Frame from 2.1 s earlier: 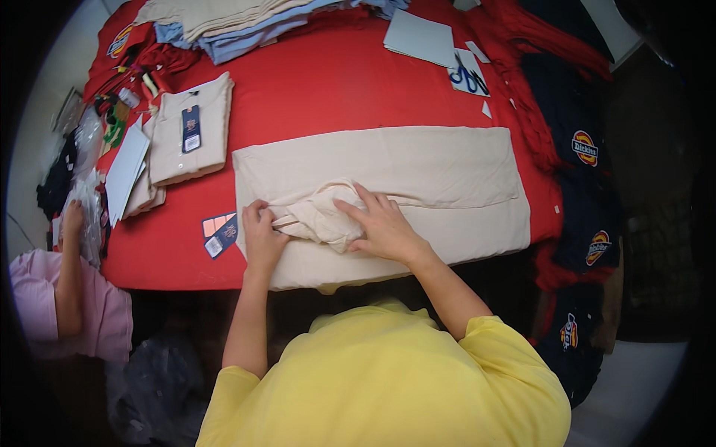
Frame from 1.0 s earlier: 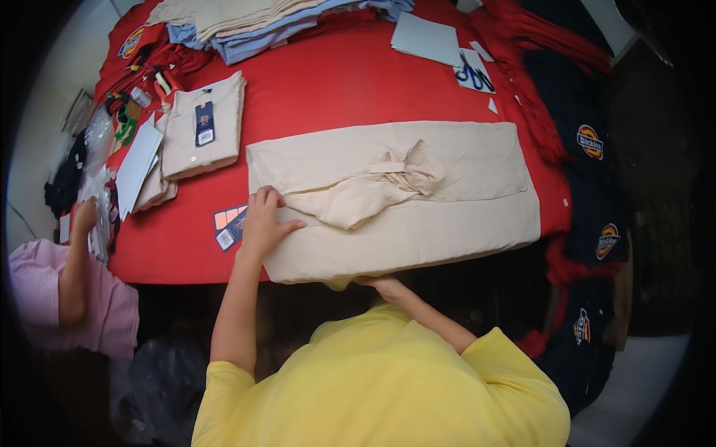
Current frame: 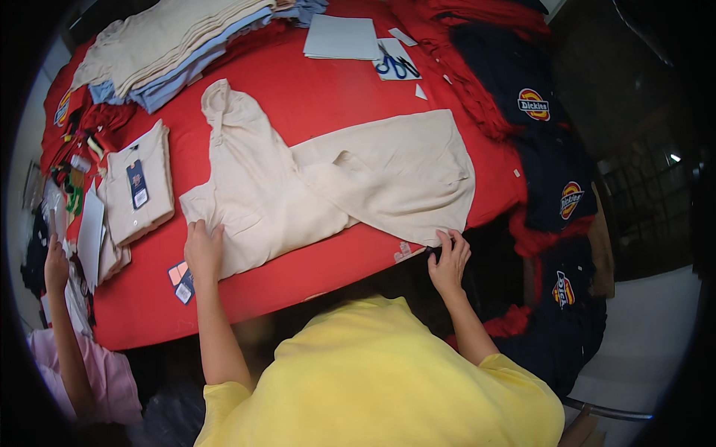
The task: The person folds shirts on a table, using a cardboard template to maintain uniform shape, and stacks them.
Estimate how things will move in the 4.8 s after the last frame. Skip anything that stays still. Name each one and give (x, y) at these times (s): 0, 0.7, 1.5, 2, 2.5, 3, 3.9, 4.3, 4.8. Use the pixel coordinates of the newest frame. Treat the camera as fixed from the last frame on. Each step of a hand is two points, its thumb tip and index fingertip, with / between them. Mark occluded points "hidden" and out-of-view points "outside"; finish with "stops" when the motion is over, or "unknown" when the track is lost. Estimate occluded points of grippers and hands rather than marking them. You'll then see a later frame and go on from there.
cream shirt with navy hang tag: (324, 190) (334, 183) (344, 183) (342, 184) (342, 185) (342, 184) (335, 195) (315, 191) (296, 194)
left hand: (218, 228)/(203, 227) (197, 229)/(192, 227) (199, 228)/(193, 229) (198, 228)/(193, 229) (199, 226)/(194, 228) (199, 228)/(193, 229) (199, 226)/(193, 225) (205, 221)/(196, 223) (206, 215)/(199, 219)
right hand: (436, 255)/(441, 235) (449, 122)/(456, 124) (468, 156)/(468, 146) (470, 157)/(472, 153) (458, 154)/(463, 147) (456, 161)/(453, 158) (499, 159)/(499, 163) (343, 178)/(330, 169) (233, 227)/(220, 201)

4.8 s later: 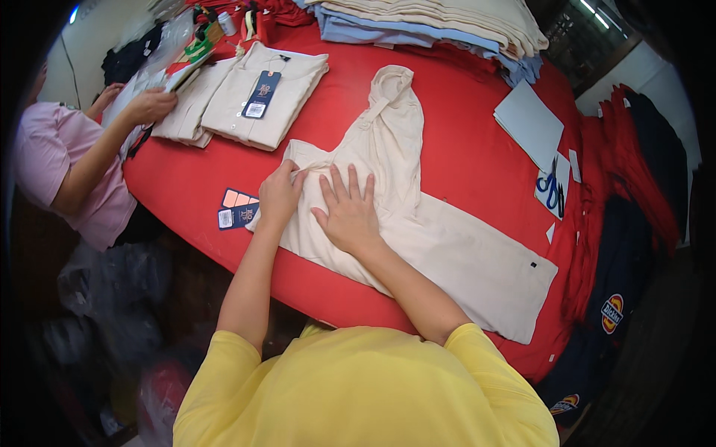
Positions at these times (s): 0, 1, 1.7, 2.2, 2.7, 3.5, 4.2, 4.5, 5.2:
cream shirt with navy hang tag: (392, 229) (373, 213) (380, 214) (380, 211) (402, 241) (410, 244) (417, 244) (416, 241) (390, 232)
left hand: (303, 174)/(294, 170) (325, 187)/(326, 170) (358, 222)/(347, 179) (373, 227)/(362, 184) (355, 219)/(347, 198) (345, 210)/(351, 187) (437, 269)/(452, 251) (445, 266)/(459, 243) (444, 250)/(459, 243)
right hand: (317, 208)/(325, 176) (385, 109)/(375, 90) (373, 156)/(362, 138) (383, 102)/(390, 92) (433, 285)/(449, 265) (440, 252)/(453, 225) (519, 309)/(535, 315) (531, 290)/(540, 286) (500, 262)/(500, 255)

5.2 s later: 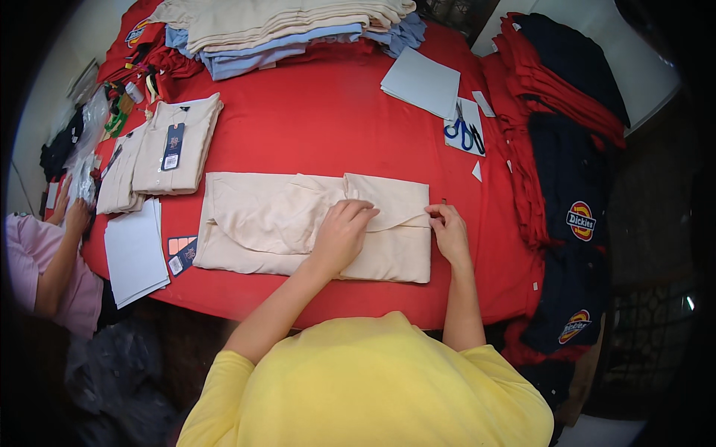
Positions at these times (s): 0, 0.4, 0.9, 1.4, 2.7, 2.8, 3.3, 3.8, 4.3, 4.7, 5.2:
cream shirt with navy hang tag: (315, 227) (316, 225) (317, 223) (298, 225) (266, 238) (265, 242) (289, 211) (286, 207) (289, 209) (288, 203) (291, 202)
left hand: (367, 224)/(377, 212) (425, 195)/(422, 184) (436, 197)/(430, 186) (414, 220)/(396, 211) (215, 227)/(210, 228) (215, 234)/(209, 234) (266, 258)/(258, 257) (263, 261)/(246, 251) (303, 270)/(302, 248) (294, 261)/(296, 241) (267, 259)/(249, 252)
right hand: (436, 217)/(433, 210) (430, 224)/(432, 220) (420, 232)/(413, 219) (392, 257)/(388, 231) (321, 246)/(319, 236) (319, 245)/(319, 228) (303, 203)/(301, 181) (309, 233)/(305, 209) unknown

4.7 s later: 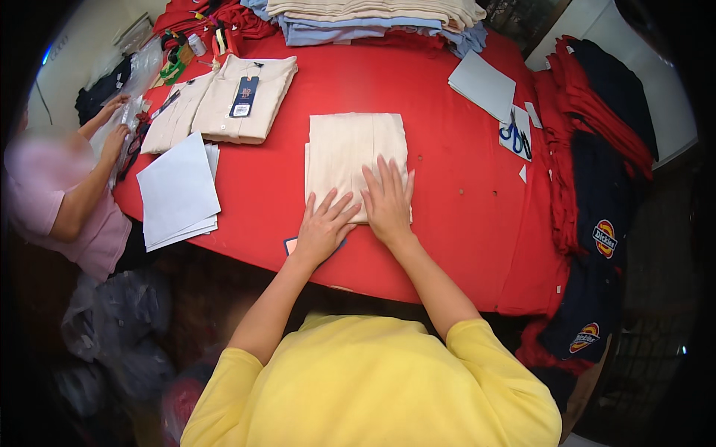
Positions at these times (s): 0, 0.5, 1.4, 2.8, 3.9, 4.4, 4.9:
cream shirt with navy hang tag: (357, 168) (357, 168) (341, 202) (341, 202) (340, 204) (290, 132) (255, 99)
left hand: (351, 224)/(357, 205) (325, 219)/(307, 209) (303, 140)/(301, 141) (295, 158)/(301, 169) (263, 147)/(268, 158) (251, 105)/(251, 116) (234, 88)/(231, 89)
right hand: (364, 192)/(368, 170) (398, 210)/(414, 207) (390, 155)/(389, 147) (382, 184)/(380, 162) (380, 184)/(378, 163) (347, 117)/(340, 91) (286, 80)/(290, 65)

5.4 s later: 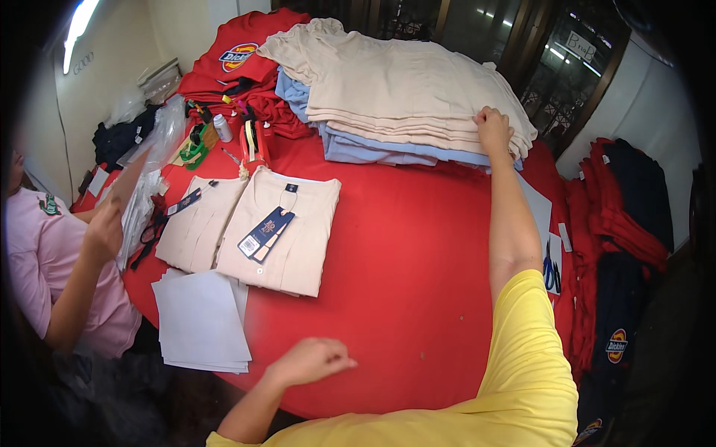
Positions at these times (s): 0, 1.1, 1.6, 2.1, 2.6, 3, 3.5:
cream shirt with navy hang tag: (403, 80) (434, 377) (398, 418) outside (451, 325) (439, 328) (439, 328)
left hand: (352, 362)/(337, 359) (416, 288)/(411, 281) (313, 367)/(333, 356) (51, 187)/(85, 148) (392, 170)/(383, 168) (348, 299)/(348, 289) (285, 320)/(284, 319)
right hand: (481, 121)/(483, 119) (439, 277)/(445, 266) (417, 394)/(416, 390) unknown

